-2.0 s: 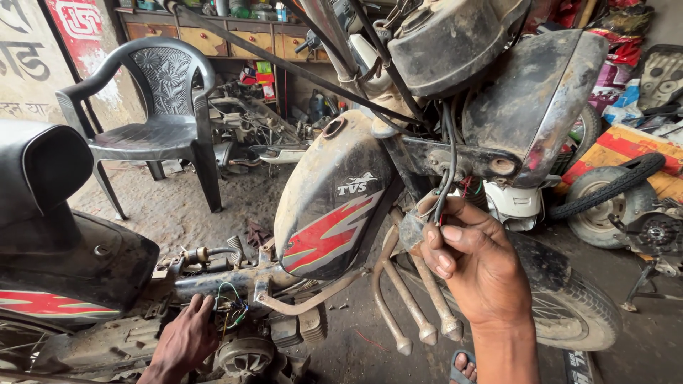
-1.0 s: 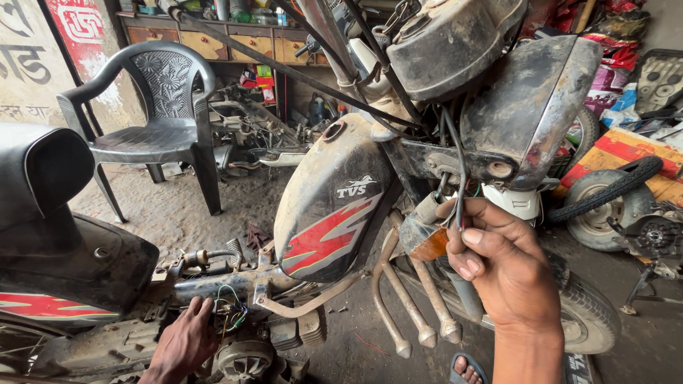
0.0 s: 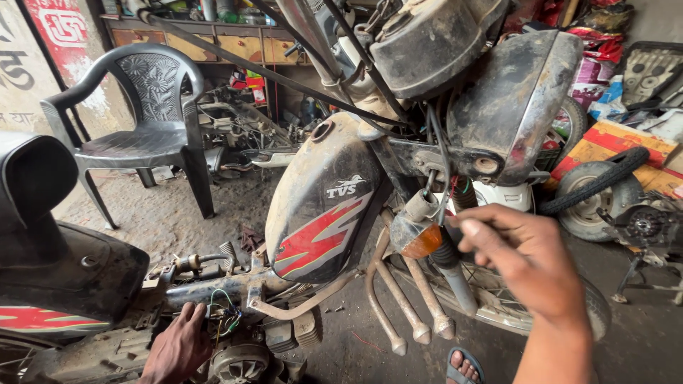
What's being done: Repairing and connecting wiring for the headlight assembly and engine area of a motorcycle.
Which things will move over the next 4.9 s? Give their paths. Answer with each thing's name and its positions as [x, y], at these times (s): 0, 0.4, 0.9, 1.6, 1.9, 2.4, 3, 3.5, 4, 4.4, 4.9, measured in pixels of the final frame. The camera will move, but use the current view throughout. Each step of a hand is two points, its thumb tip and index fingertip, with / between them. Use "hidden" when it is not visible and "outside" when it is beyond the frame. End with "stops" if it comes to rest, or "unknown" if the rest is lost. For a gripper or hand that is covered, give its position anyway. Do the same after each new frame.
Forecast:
grey turn signal with orange lens: [415, 228] [415, 228] [415, 228] [390, 212] [378, 215] [377, 210] [376, 217] [384, 220] [386, 211] [379, 206] [373, 200]
bundle of thin red and green wires: [459, 186] [459, 186] [475, 181] [479, 180] [475, 179] [471, 177] [474, 176] [474, 180] [470, 183] [465, 181] [470, 178]
left hand: [205, 338]/[202, 303] [215, 340]/[208, 300] [243, 320]/[248, 305] [467, 193]/[462, 178] [473, 188]/[471, 186] [463, 187]/[463, 190] [463, 186]/[464, 191] [465, 199]/[458, 200] [459, 216]/[445, 211] [458, 187]/[462, 199] [463, 188]/[466, 196]
right hand: [469, 228]/[456, 222] [497, 208]/[492, 201] [468, 200]/[469, 192] [488, 202]/[486, 192] [484, 203]/[481, 195] [476, 198]/[474, 193] [475, 197]/[468, 194] [478, 196]/[472, 192] [482, 191]/[475, 175] [476, 193]/[471, 190] [474, 185]/[461, 175]

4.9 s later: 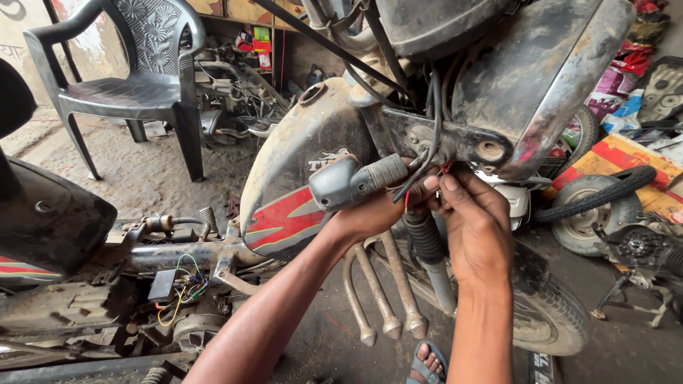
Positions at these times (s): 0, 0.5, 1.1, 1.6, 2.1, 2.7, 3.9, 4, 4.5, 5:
black sleeved cable: [437, 141] [437, 141] [437, 141] [437, 141] [443, 149] [468, 152] [467, 135] [485, 104] [517, 88] [521, 95]
grey turn signal with orange lens: [350, 181] [350, 189] [346, 179] [355, 186] [351, 164] [366, 159] [409, 216] [414, 221] stops
bundle of thin red and green wires: [445, 170] [441, 171] [443, 172] [450, 171] [450, 171] [460, 175] [474, 187] [471, 187] [451, 179] [449, 170]
left hand: [438, 179]/[442, 189] [432, 184]/[425, 183] [434, 184]/[439, 186] [430, 225]/[428, 236] [378, 200]/[404, 195] [436, 201]/[439, 184] [463, 183]/[460, 164] [472, 151]/[469, 126] [451, 112]/[459, 98] [460, 115]/[454, 109]
right hand: [449, 178]/[439, 166] [449, 181]/[437, 167] [461, 181]/[452, 194] [448, 222]/[451, 236] [472, 196]/[468, 191] [461, 203]/[459, 188] [463, 204]/[484, 186] [463, 204]/[481, 189] [468, 202]/[473, 185] [456, 175]/[444, 173]

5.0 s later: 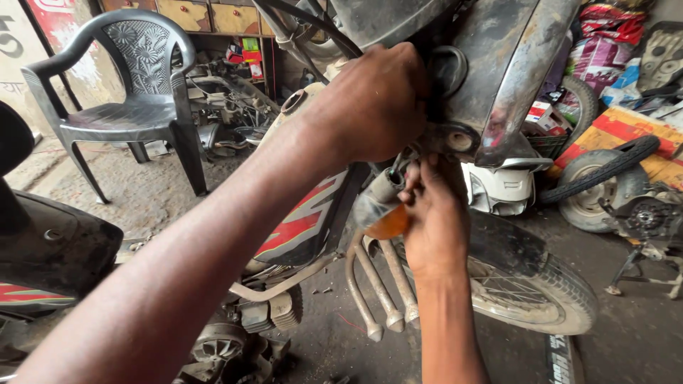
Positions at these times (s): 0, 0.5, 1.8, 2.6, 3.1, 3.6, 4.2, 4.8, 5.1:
black sleeved cable: [461, 69] [441, 84] [414, 152] [395, 159] [401, 164] [407, 161] [433, 164] stops
grey turn signal with orange lens: [382, 209] [382, 209] [382, 209] [313, 151] [314, 144] [321, 160] [337, 168] stops
left hand: [419, 99]/[414, 94] [469, 99]/[414, 139] [417, 220]/[411, 199] [387, 172]/[387, 176] [394, 175]/[384, 172] [401, 174]/[397, 160] [427, 170]/[432, 164] stops
right hand: [428, 162]/[418, 161] [448, 160]/[437, 152] [426, 163]/[417, 165] [418, 191]/[414, 182] [397, 183]/[400, 169] [408, 186]/[403, 178] [437, 191]/[437, 182] [438, 196]/[462, 177] [437, 193]/[442, 175]

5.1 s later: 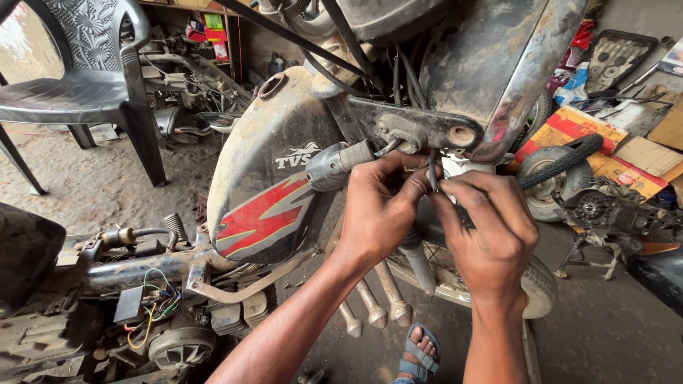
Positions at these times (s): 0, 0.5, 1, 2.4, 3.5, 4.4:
right hand: [440, 196]/[450, 179] [440, 186]/[449, 177] [438, 186]/[450, 176] [450, 191]/[443, 177] [441, 187]/[435, 191] [440, 190]/[434, 192]

